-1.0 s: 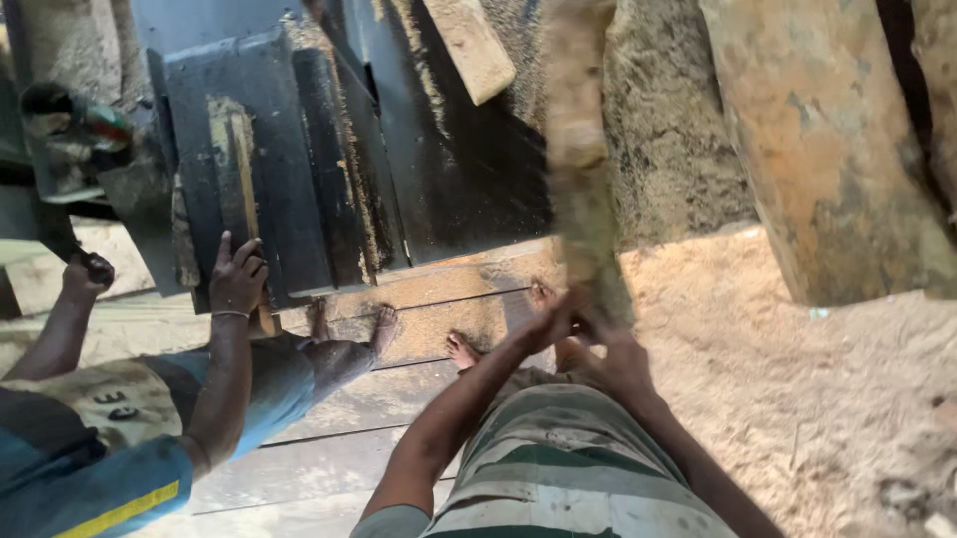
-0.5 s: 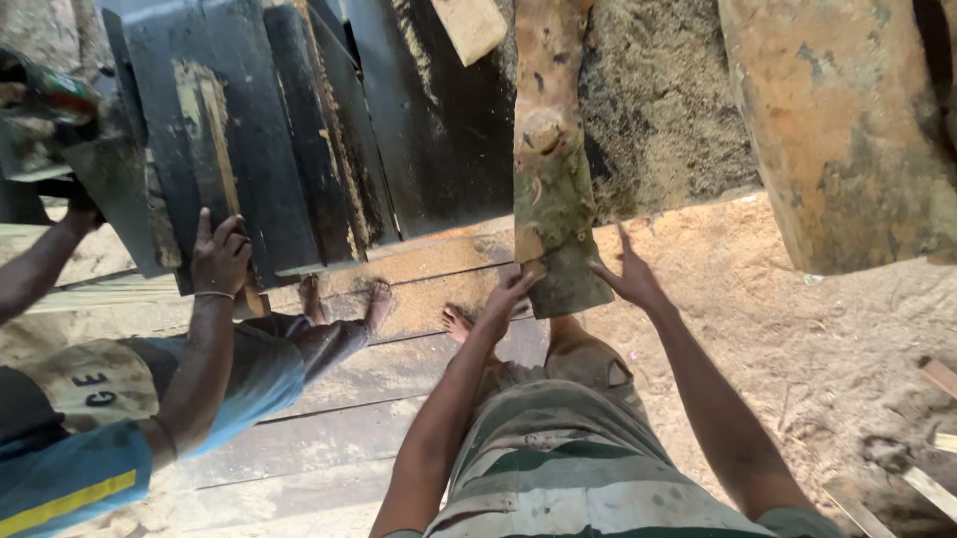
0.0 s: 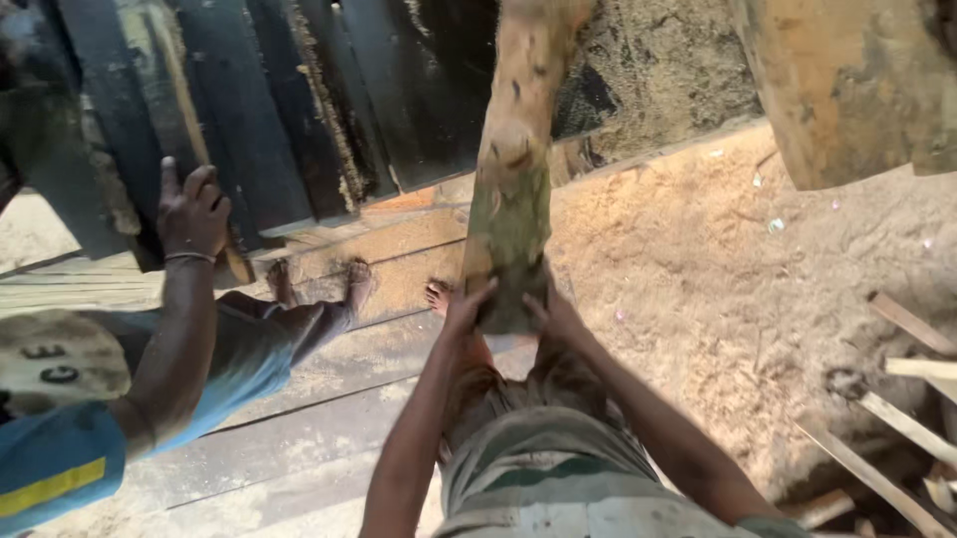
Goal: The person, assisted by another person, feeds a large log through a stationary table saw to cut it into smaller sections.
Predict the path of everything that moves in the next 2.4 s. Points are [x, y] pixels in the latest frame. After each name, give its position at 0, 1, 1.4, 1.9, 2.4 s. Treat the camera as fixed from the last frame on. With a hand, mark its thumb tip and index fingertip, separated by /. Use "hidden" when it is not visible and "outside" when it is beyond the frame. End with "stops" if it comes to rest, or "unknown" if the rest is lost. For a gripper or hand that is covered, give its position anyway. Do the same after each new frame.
long knotty log slab with mossy bark: [517, 157] [436, 282] [407, 151] [389, 47] [358, 11]
left hand: [495, 289]/[493, 283] [470, 418]/[466, 406] [452, 273]/[451, 272] [421, 160]/[422, 169] [406, 209]/[424, 212]
right hand: [527, 303]/[546, 262] [498, 432]/[501, 381] [478, 273]/[481, 224] [436, 149]/[441, 116] [416, 108]/[416, 73]

